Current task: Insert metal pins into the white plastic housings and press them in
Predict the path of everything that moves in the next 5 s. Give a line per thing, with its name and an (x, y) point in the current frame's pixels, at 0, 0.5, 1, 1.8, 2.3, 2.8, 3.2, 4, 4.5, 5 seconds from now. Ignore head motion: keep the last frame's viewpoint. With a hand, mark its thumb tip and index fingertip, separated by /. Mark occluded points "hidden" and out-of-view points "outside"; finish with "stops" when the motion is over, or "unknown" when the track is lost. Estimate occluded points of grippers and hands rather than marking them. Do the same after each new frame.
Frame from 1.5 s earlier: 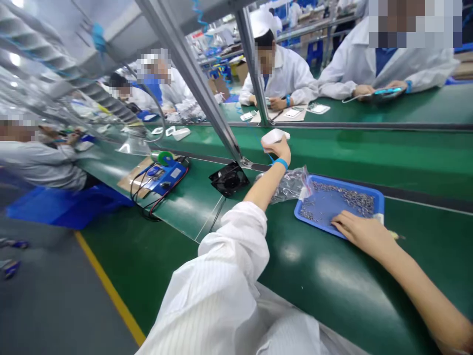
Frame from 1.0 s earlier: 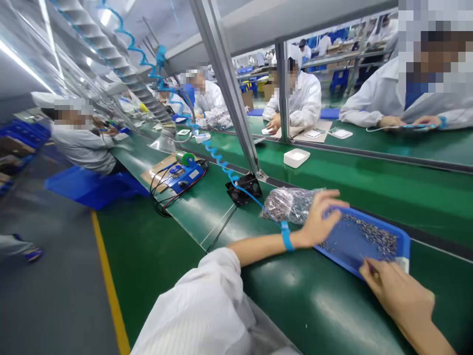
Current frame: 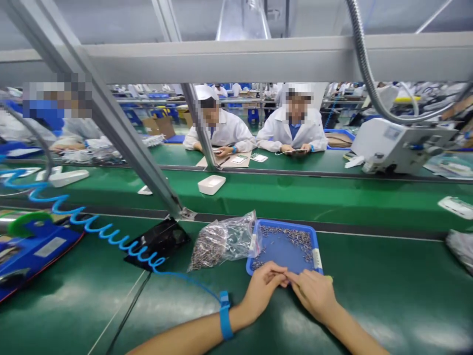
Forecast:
yellow-handled pressing tool: (329, 279) (328, 273) (328, 274) (326, 276) (331, 273) (332, 275) (332, 274) (333, 276) (347, 279) hidden
left hand: (287, 274)/(287, 273) (281, 273)/(286, 268) (279, 276)/(292, 274) (279, 291)/(291, 276) (281, 278)/(287, 272) (289, 285)/(295, 261) (288, 285)/(294, 259) (283, 285)/(293, 261) (279, 270)/(285, 252) (260, 242)/(254, 235)
right hand: (294, 279)/(287, 273) (291, 282)/(286, 273) (288, 282)/(289, 278) (287, 291)/(286, 286) (292, 281)/(289, 275) (293, 272)/(293, 272) (293, 271)/(295, 273) (294, 272)/(295, 275) (307, 259)/(305, 256) (320, 250)/(323, 250)

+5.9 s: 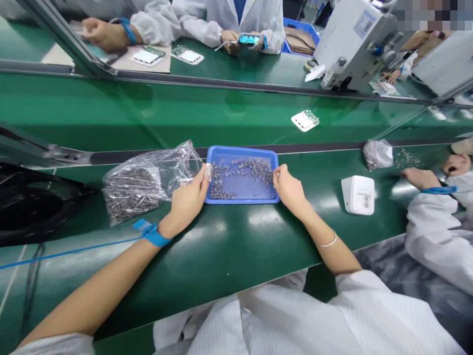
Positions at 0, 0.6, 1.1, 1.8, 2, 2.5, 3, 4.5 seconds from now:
left hand: (205, 180)/(200, 164) (207, 180)/(203, 166) (208, 182)/(205, 166) (209, 182)/(206, 166) (210, 181)/(207, 165) (210, 182)/(206, 166) (212, 182)/(206, 166) (237, 178)/(243, 176)
right hand: (275, 174)/(276, 172) (273, 175)/(275, 174) (273, 175)/(275, 174) (250, 178)/(250, 175) (261, 170)/(259, 168) (250, 181)/(255, 178) (254, 181)/(254, 177) (267, 162)/(263, 159)

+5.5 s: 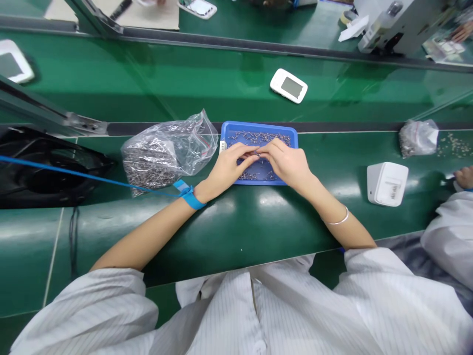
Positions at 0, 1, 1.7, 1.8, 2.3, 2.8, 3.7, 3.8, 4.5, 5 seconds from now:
white plastic housing: (387, 183) (387, 183) (387, 183) (387, 183) (387, 183) (387, 183) (387, 183) (387, 183) (324, 212) (282, 220)
yellow-handled pressing tool: hidden hidden hidden hidden hidden (290, 200) (292, 220) (313, 214) (338, 229) (296, 235)
small metal pins: hidden hidden hidden hidden hidden (267, 188) (275, 212) hidden hidden hidden
left hand: (257, 157)/(260, 149) (254, 155)/(253, 162) (255, 157)/(255, 159) (256, 158)/(257, 158) (253, 155)/(259, 141) (272, 194)/(271, 183) (272, 212)/(280, 208) (270, 212)/(282, 207) (282, 235)/(289, 204) (274, 245)/(288, 195)
right hand: (264, 152)/(259, 150) (260, 159)/(260, 157) (264, 157)/(263, 156) (264, 157)/(264, 155) (266, 155)/(265, 153) (274, 189)/(267, 186) (281, 215)/(282, 216) (302, 208)/(304, 210) (323, 218)/(327, 218) (277, 232)/(277, 228)

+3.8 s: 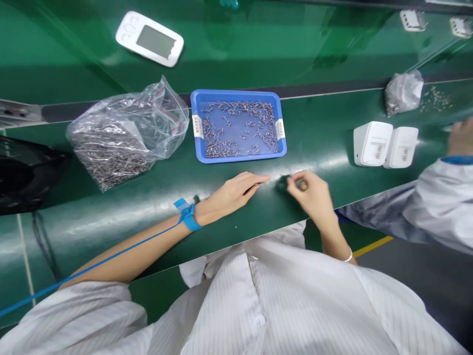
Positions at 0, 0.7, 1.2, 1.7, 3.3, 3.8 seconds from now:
white plastic housing: (372, 144) (311, 179) (268, 193) (268, 193) (264, 197) (260, 198)
yellow-handled pressing tool: (302, 183) (327, 194) (286, 205) hidden hidden (257, 189)
left hand: (259, 186)/(270, 180) (273, 208)/(277, 176) (266, 217)/(275, 167) (269, 217)/(278, 176) (264, 198)/(275, 176) (261, 196)/(271, 174)
right hand: (291, 179)/(293, 181) (312, 185)/(316, 185) (267, 205)/(267, 201) (262, 194)/(267, 197) unknown

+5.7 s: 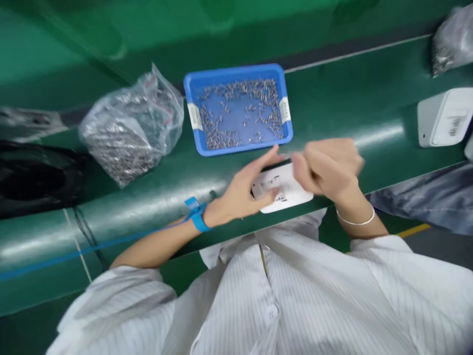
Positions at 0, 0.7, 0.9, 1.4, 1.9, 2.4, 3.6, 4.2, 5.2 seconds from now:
white plastic housing: (283, 186) outside outside outside outside outside hidden hidden hidden
white plastic housing: (446, 117) (446, 117) (446, 117) (446, 117) (446, 117) (457, 112) (283, 180) (282, 180) (279, 183)
yellow-handled pressing tool: hidden (315, 121) (317, 127) hidden hidden hidden hidden hidden (286, 187)
left hand: (283, 194)/(282, 145) outside outside (247, 137)/(209, 87) (255, 169)/(261, 149) (260, 174)/(276, 163) (276, 200)/(282, 163) (274, 200)/(282, 163) (269, 181)/(278, 164)
right hand: (281, 146)/(291, 161) (271, 116)/(260, 113) (270, 117)/(262, 115) (267, 119)/(269, 114) (393, 137)/(418, 115) (427, 137)/(430, 136) (273, 182)/(278, 184) (273, 182)/(278, 186) (334, 174)/(288, 190)

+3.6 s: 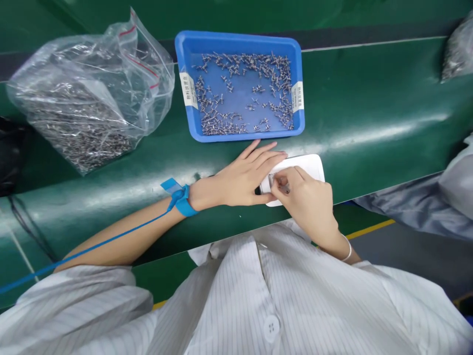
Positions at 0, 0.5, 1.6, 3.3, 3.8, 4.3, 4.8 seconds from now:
white plastic housing: (293, 178) (293, 178) (290, 182) (303, 185) outside hidden hidden
yellow-handled pressing tool: hidden hidden (318, 192) (352, 166) (329, 120) hidden hidden
left hand: (280, 199)/(289, 158) (278, 198)/(289, 159) (275, 177)/(284, 159) (301, 201)/(305, 150) (221, 95)/outside unknown
right hand: (278, 179)/(282, 181) (279, 179)/(281, 183) (402, 183)/(318, 196) (318, 156)/(308, 182) (273, 104)/(266, 101) (275, 101)/(274, 98) (372, 165)/(376, 159)

